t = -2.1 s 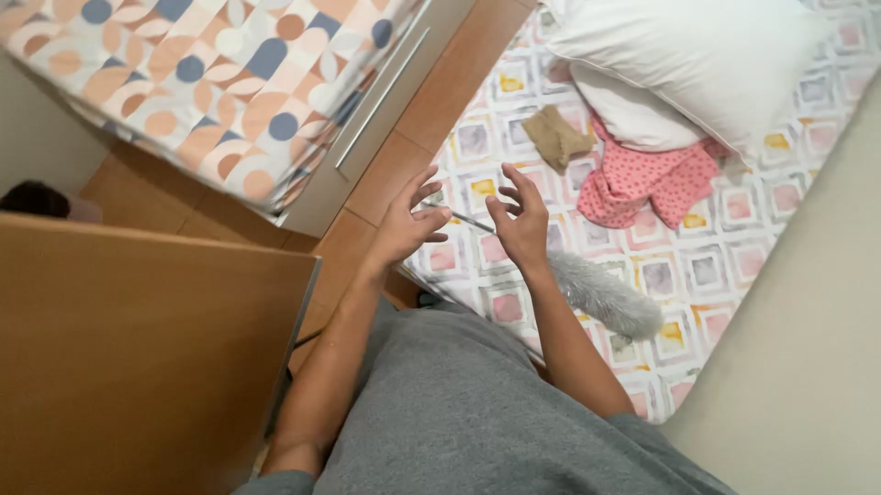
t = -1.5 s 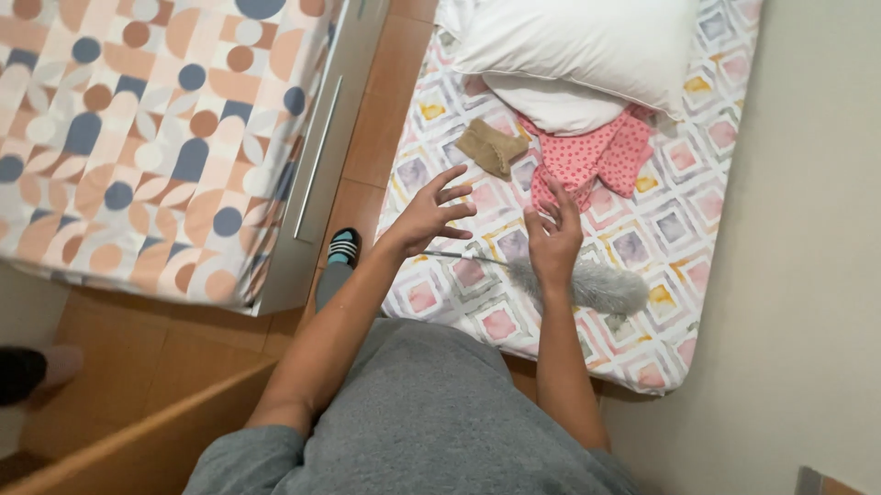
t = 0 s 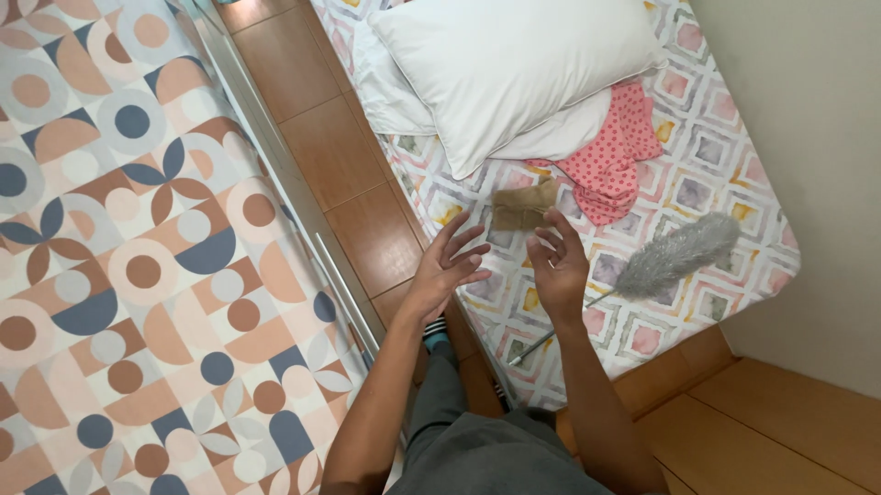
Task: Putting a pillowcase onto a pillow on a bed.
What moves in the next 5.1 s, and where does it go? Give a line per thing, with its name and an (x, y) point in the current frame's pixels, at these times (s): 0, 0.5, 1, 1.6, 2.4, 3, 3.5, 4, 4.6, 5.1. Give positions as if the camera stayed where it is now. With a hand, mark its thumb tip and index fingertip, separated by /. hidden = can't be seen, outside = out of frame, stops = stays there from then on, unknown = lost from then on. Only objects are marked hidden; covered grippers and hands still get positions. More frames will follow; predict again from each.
white pillow: (516, 66) (516, 66) (516, 66) (516, 66) (516, 66) outside outside outside outside outside
left hand: (477, 260)/(464, 216) (447, 244)/(438, 203) (357, 150)/(355, 106) outside outside outside outside outside outside outside
right hand: (532, 242)/(552, 213) (488, 233)/(503, 201) (448, 156)/(459, 131) outside outside outside outside outside unknown

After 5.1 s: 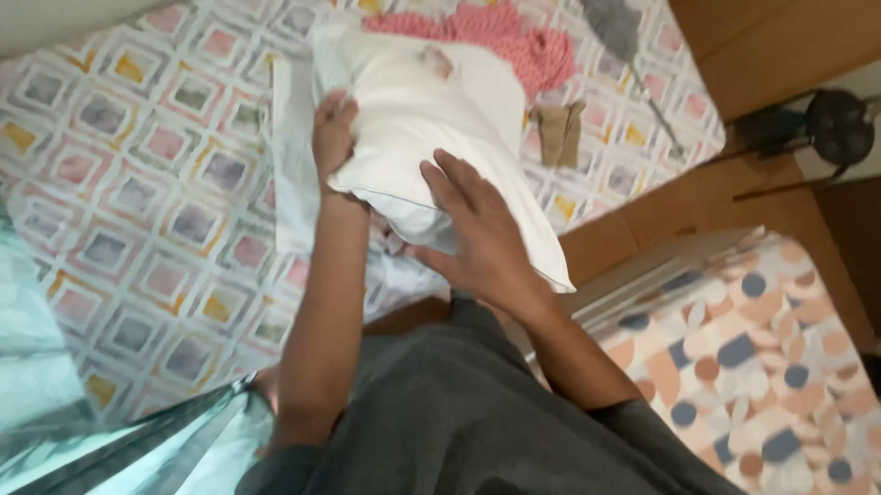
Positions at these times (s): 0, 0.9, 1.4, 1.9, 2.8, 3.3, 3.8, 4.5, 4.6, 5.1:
white pillow: (434, 144) (481, 47) (477, 88) (465, 106) outside (341, 69) (221, 125) (219, 163) (211, 161) (63, 76)
gray feather duster: (617, 30) (617, 30) (617, 30) (556, 68) outside outside outside (74, 31) (92, 17) outside
left hand: (360, 117)/(349, 103) (568, 83)/(517, 20) (557, 105)/(551, 86) (535, 135)/(532, 120) outside (330, 31)/(295, 19) (143, 65)/(118, 82) (109, 143)/(78, 149) (101, 141)/(71, 152) outside
right hand: (417, 253)/(429, 168) (566, 62)/(558, 37) (580, 99)/(578, 98) (560, 130)/(561, 126) (611, 68)/(600, 54) (533, 102)/(521, 92) (385, 100)/(371, 90) (295, 118)/(296, 118) (293, 124)/(294, 118) (369, 110)/(365, 105)

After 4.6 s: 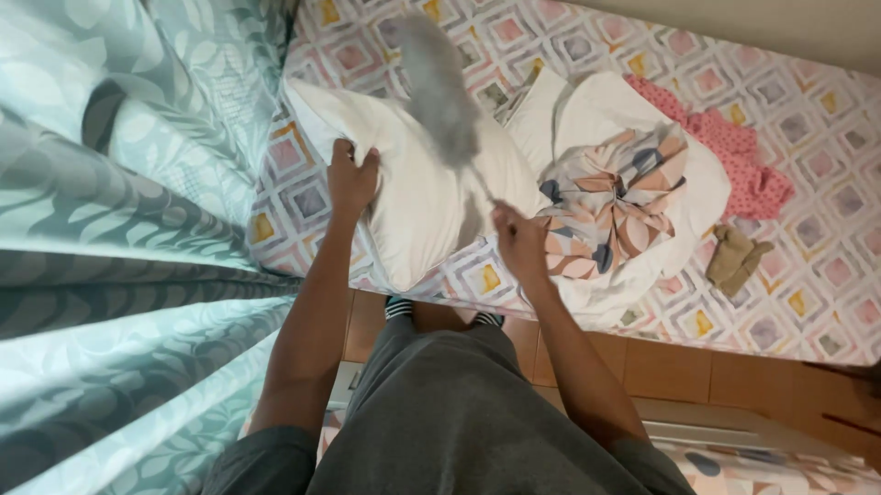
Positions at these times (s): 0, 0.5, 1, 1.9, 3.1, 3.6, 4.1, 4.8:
white pillow: (413, 186) (399, 123) (325, 122) (396, 145) (395, 202) (430, 141) (431, 154) (444, 182)
gray feather duster: (443, 103) (517, 94) (439, 98) (474, 95) (405, 110) (527, 103) (468, 115) (514, 137)
left hand: (374, 151)/(352, 147) (356, 48)/(332, 31) (334, 137)/(334, 119) (338, 105)/(340, 120) (354, 120)/(348, 126) (401, 83)/(396, 119) (389, 221)/(379, 208) (417, 239)/(403, 203)
right hand: (502, 213)/(501, 206) (557, 231)/(554, 223) (524, 224)/(518, 240) (507, 240)/(504, 256) (488, 237)/(497, 257) (549, 225)/(539, 249) (528, 247)/(531, 260) (553, 245)/(554, 259)

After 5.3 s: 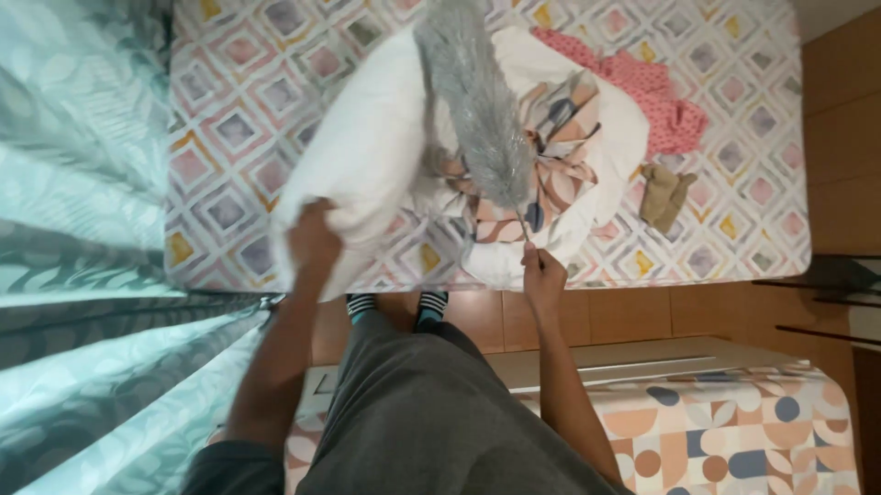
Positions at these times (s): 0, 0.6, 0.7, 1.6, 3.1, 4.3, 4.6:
white pillow: (361, 151) (322, 163) (318, 175) (358, 113) (355, 104) (303, 163) (301, 165)
gray feather duster: (479, 121) (367, 117) (346, 93) (387, 50) (424, 75) (317, 84) (335, 79)
left hand: (345, 233)/(343, 196) (340, 137)/(306, 123) (337, 132)/(321, 125) (353, 62)/(334, 36) (396, 84)/(381, 43) (315, 131)/(300, 119) (319, 128)/(298, 112)
right hand: (530, 244)/(527, 260) (450, 262)/(451, 276) (438, 248)/(440, 262) (467, 224)/(464, 248) (480, 246)/(478, 271) (434, 233)/(438, 260) (421, 233)/(422, 259)

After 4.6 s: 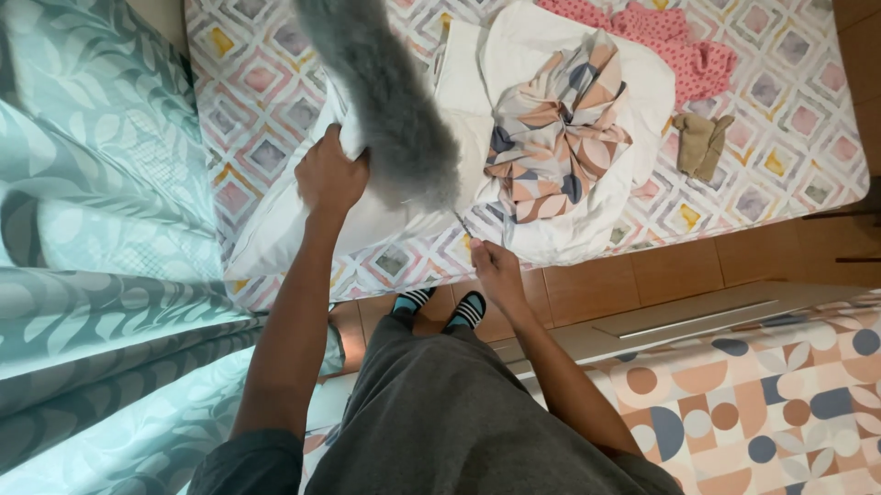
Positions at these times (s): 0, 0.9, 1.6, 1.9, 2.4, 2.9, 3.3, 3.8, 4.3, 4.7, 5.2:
white pillow: (351, 193) (369, 126) (373, 171) (355, 175) (361, 162) (361, 162) (361, 162) (361, 162) hidden hidden hidden
gray feather duster: (388, 110) (523, 117) (380, 115) (389, 86) (398, 107) (397, 86) (397, 86) hidden hidden hidden hidden
left hand: (364, 153)/(341, 141) (314, 85)/(288, 76) (306, 176)/(310, 178) (311, 219)/(295, 221) (397, 250)/(378, 222) (489, 230)/(491, 208) (627, 271)/(636, 253) (751, 333)/(752, 318) (798, 335)/(804, 323) (794, 319)/(801, 315) outside
right hand: (479, 240)/(481, 265) (530, 214)/(523, 237) (481, 223)/(485, 239) (419, 209)/(422, 192) (391, 234)/(391, 211) (512, 217)/(511, 210) (695, 289)/(683, 280) (818, 380)/(805, 372) (854, 398)/(846, 389) (859, 375)/(851, 367) outside

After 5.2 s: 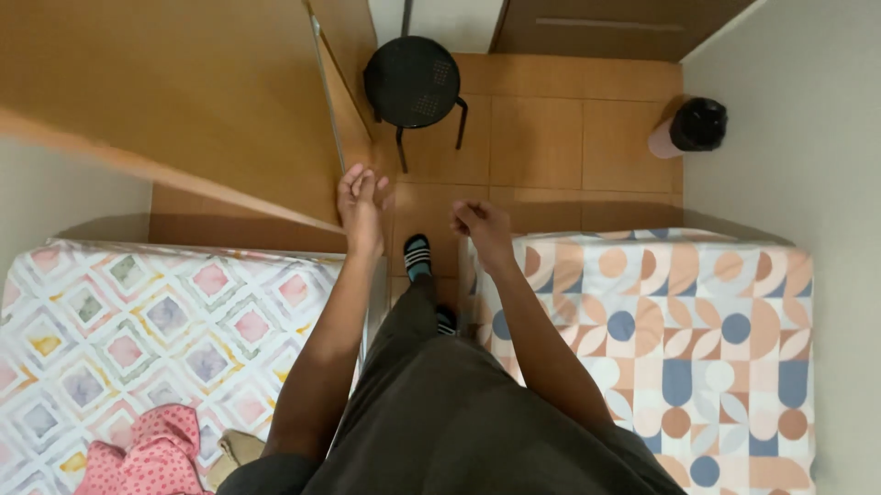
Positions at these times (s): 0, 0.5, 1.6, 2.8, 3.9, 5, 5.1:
black round stool: (412, 83) (412, 83) (412, 83) (360, 327) (385, 300) (411, 286) (411, 286)
left hand: (368, 175)/(360, 166) (371, 206)/(368, 185) (416, 265)/(417, 247) (365, 358)/(364, 363) (407, 353)/(407, 353) (412, 356)/(414, 355) (418, 356)/(419, 357)
right hand: (460, 203)/(455, 209) (469, 205)/(464, 205) (461, 238)/(458, 233) (392, 336)/(392, 335) (426, 324)/(426, 319) (443, 337)/(445, 318) (444, 339)/(448, 325)

